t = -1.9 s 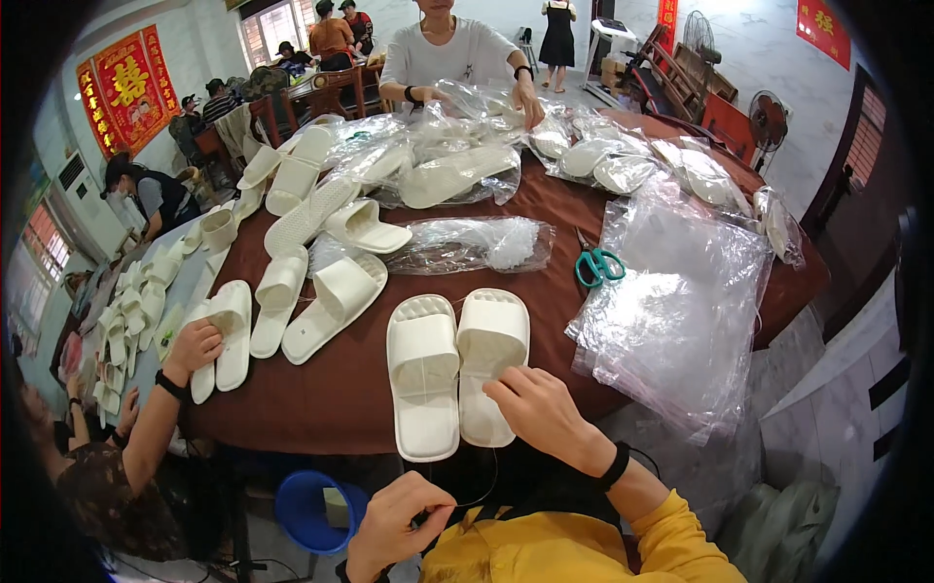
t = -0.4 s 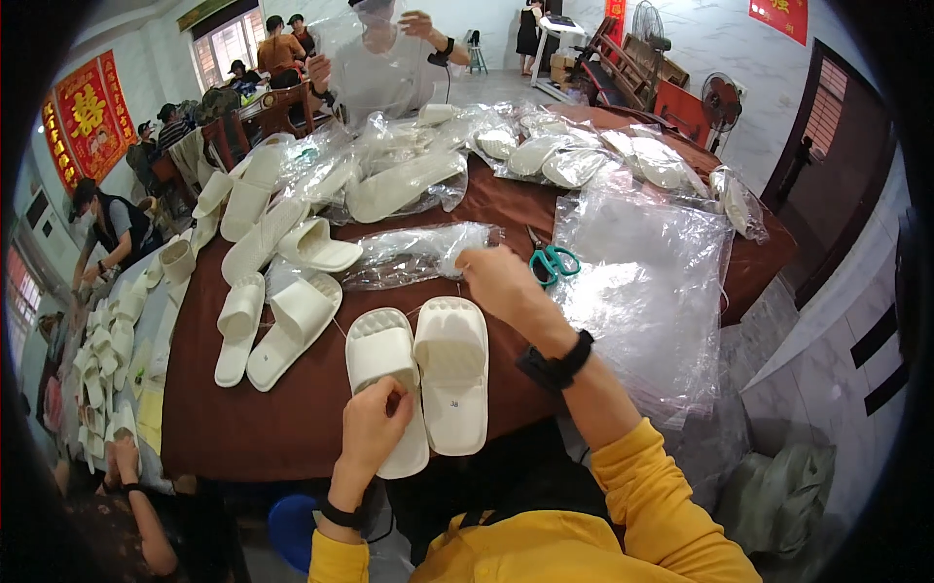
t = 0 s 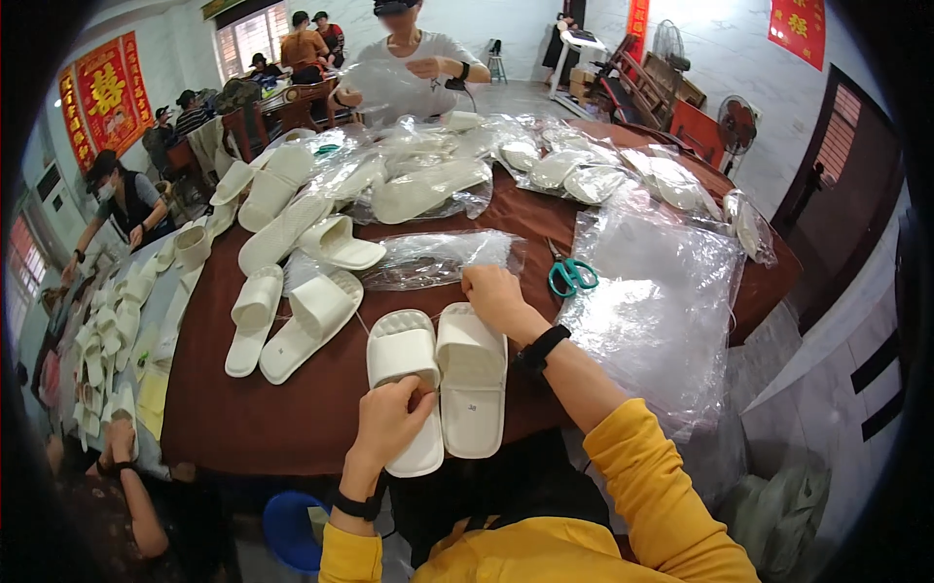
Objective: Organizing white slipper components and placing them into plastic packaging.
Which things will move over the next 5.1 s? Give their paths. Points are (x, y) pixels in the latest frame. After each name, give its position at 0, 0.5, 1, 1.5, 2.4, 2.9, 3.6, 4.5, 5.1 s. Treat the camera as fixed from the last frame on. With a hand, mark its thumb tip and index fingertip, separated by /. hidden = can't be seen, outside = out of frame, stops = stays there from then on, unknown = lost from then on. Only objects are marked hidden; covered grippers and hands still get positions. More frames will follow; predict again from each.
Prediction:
thin plastic string tie: (365, 324) (359, 319) (405, 327) (414, 314) (407, 311) (410, 316) (410, 318) (419, 319) (408, 312)
left hand: (432, 398)/(424, 393) (434, 397)/(426, 392) (429, 404)/(427, 391) (407, 320)/(406, 296) (398, 318)/(402, 315) (404, 323)/(408, 316) (403, 322)/(405, 317) (410, 321)/(412, 316) (407, 320)/(403, 311)
right hand: (469, 290)/(467, 286) (398, 328)/(363, 326) (413, 324)/(392, 305) (419, 320)/(408, 294) (420, 311)/(420, 299) (418, 314)/(421, 306) (418, 318)/(416, 310) (421, 322)/(423, 314) (422, 313)/(420, 301)

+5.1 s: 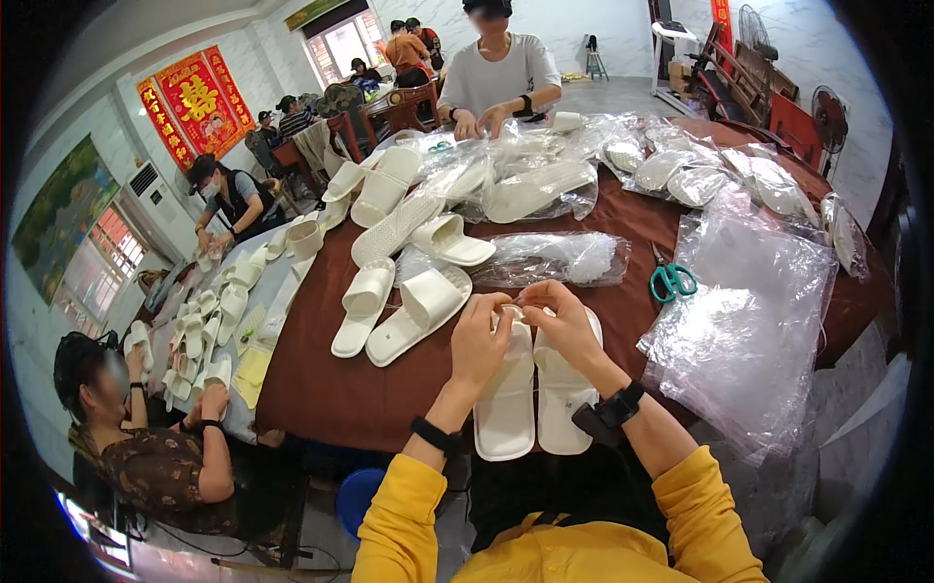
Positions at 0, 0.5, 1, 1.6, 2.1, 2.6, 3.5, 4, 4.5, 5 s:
pair of white slippers: (536, 385) (513, 376) (386, 370) (371, 362) (325, 362) (337, 353) (337, 353) (337, 353) (337, 353) hidden
pair of white slippers: (463, 181) (463, 181) (463, 181) (435, 207) (542, 272) (537, 370) (530, 352) (535, 353) (484, 359) (356, 365)
clear plastic bag: hidden (461, 179) (461, 179) (438, 170) (527, 223) (496, 361) (513, 356) (520, 356) (520, 353) (648, 290)
left hand: (513, 313)/(510, 304) (578, 443)/(566, 389) (419, 426)/(412, 393) (462, 418)/(462, 385) (393, 384)/(391, 363) (363, 380)/(371, 368) (454, 392)/(459, 378) (466, 375)/(453, 344) (433, 388)/(429, 355) (317, 344)/(319, 330)
right hand: (529, 308)/(528, 297) (542, 288)/(533, 283) (475, 226)/(472, 211) (442, 95)/(442, 77) (470, 18)/outside (520, 294)/(507, 268) (599, 290)/(585, 279) (593, 328)/(582, 286) (607, 308)/(591, 269) (767, 204)/(746, 151)

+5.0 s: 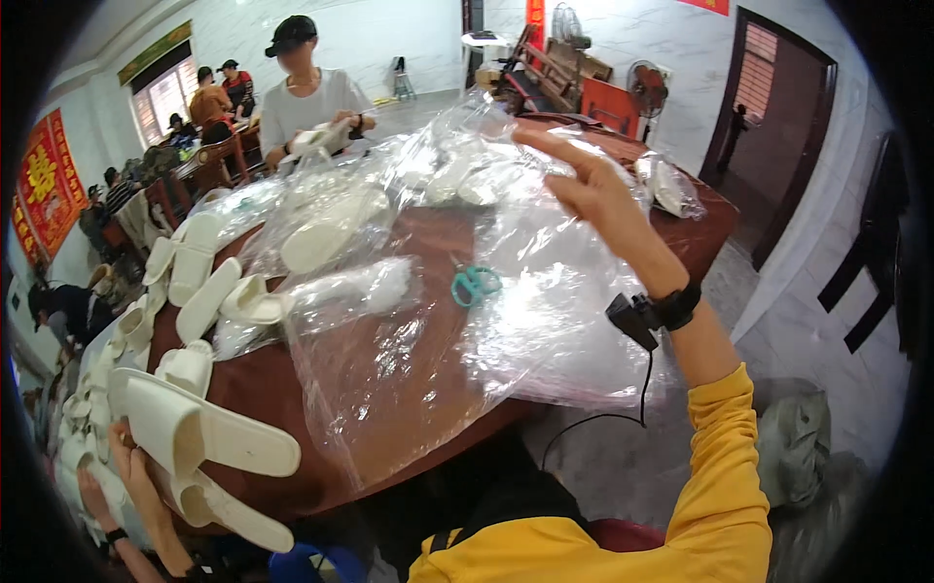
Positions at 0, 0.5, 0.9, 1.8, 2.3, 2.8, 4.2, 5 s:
pair of white slippers: (201, 455) (323, 410) (321, 400) (321, 403) (321, 405) (328, 402) (315, 416) (315, 416)
clear plastic bag: (423, 313) (538, 280) (534, 283) (558, 304) stops
thin plastic string tie: hidden hidden hidden hidden hidden (418, 286) (399, 464) (376, 494)
left hand: (163, 443)/(159, 429) (300, 363)/(311, 343) (384, 427)/(399, 389) (377, 443)/(367, 404) (344, 445)/(326, 409) (355, 454)/(337, 426) (434, 559)/(432, 538) (332, 516)/(330, 516)
right hand: (549, 187)/(517, 141) (579, 193)/(560, 197) (582, 223)/(559, 202) (612, 305)/(575, 275) (446, 277)/(443, 276) (421, 281)/(425, 281) outside (378, 417)/(365, 407)

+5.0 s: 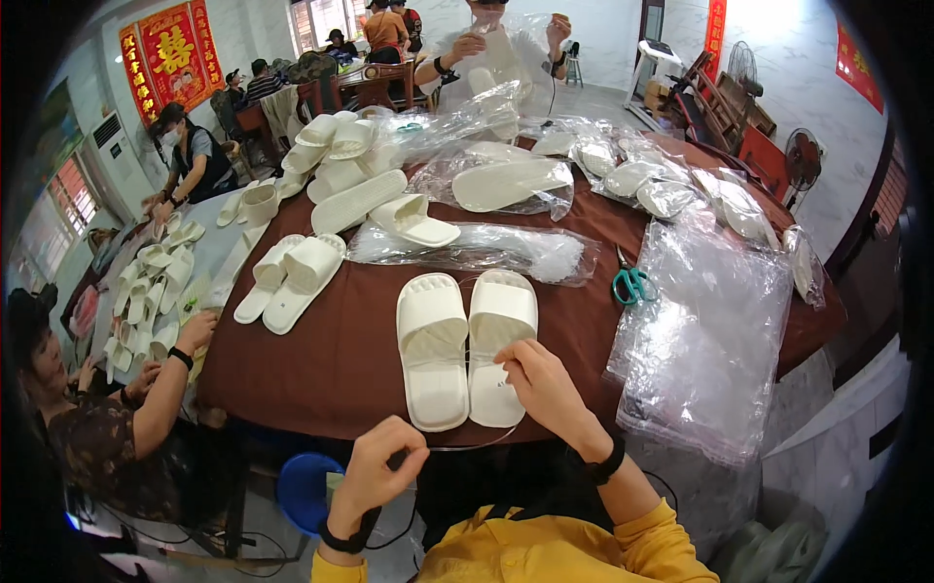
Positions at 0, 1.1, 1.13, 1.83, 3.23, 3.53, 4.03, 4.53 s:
pair of white slippers: (467, 348) (467, 348) (467, 348) (467, 348) (448, 341) (443, 333) (450, 325) (440, 333)
thin plastic string tie: (474, 445) hidden hidden (453, 287) (452, 291) (454, 288) (456, 296) (450, 290)
left hand: (420, 452)/(418, 451) (462, 356)/(455, 353) (472, 352)/(465, 349) (456, 361)/(453, 355) (449, 298)/(455, 289) (447, 296)/(454, 294) (449, 307)/(451, 301) (444, 298)/(450, 296)
right hand: (507, 372)/(500, 358) (520, 271)/(525, 271) (528, 270)/(533, 271) (463, 275)/(460, 272) (459, 279)/(455, 272) (462, 282)/(459, 276) (461, 291)/(458, 286) (455, 290)/(454, 283)

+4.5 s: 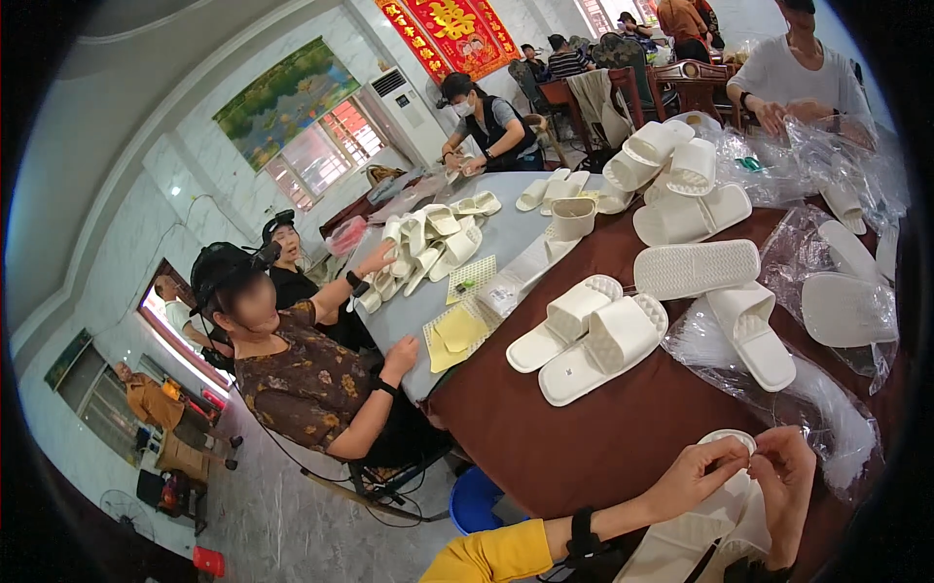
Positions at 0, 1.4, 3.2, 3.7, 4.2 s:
pair of white slippers: (708, 525) (705, 532) (523, 397) stops
pair of white slippers: (849, 299) (849, 299) (842, 280) (846, 400) (846, 400)
clear plastic bag: (832, 291) (832, 291) (841, 274) hidden hidden
left hand: (740, 463)/(746, 461) (713, 581)/(728, 537) (640, 524)/(651, 503) (641, 512)/(653, 492) (667, 546)/(691, 507)
right hand: (755, 464)/(759, 460) (719, 500)/(743, 452) unknown

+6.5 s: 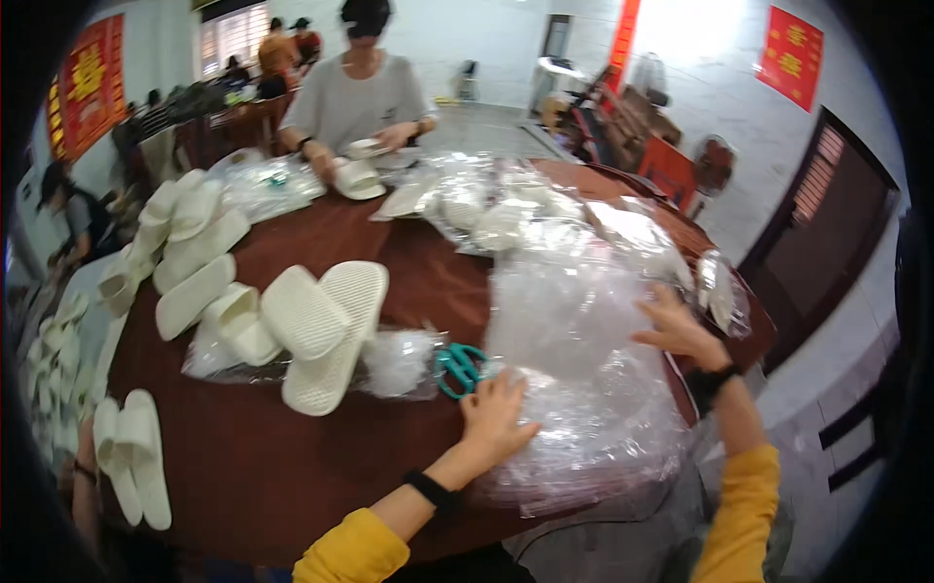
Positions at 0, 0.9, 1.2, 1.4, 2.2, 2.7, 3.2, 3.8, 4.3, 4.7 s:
pair of white slippers: (324, 328) (268, 281) (195, 376) (305, 508) (303, 483) (311, 478) (317, 484) (310, 499) stops
clear plastic bag: (581, 357) (555, 385) (570, 399) stops
thin plastic string tie: hidden hidden hidden hidden hidden (427, 348) (475, 350) (403, 539) outside outside
left hand: (533, 430)/(521, 383) (252, 333)/(254, 286) (195, 468)/(158, 426) (295, 552)/(278, 525) (275, 534)/(247, 504) (355, 541)/(337, 503) (368, 538)/(349, 502) outside/(385, 578) outside outside
right hand: (629, 346)/(631, 302) (559, 546)/(539, 515) (420, 572)/(394, 535) (348, 527)/(348, 473) (452, 394)/(448, 376) (425, 356)/(432, 354) (504, 324)/(506, 328) outside outside (362, 536)/(356, 505)

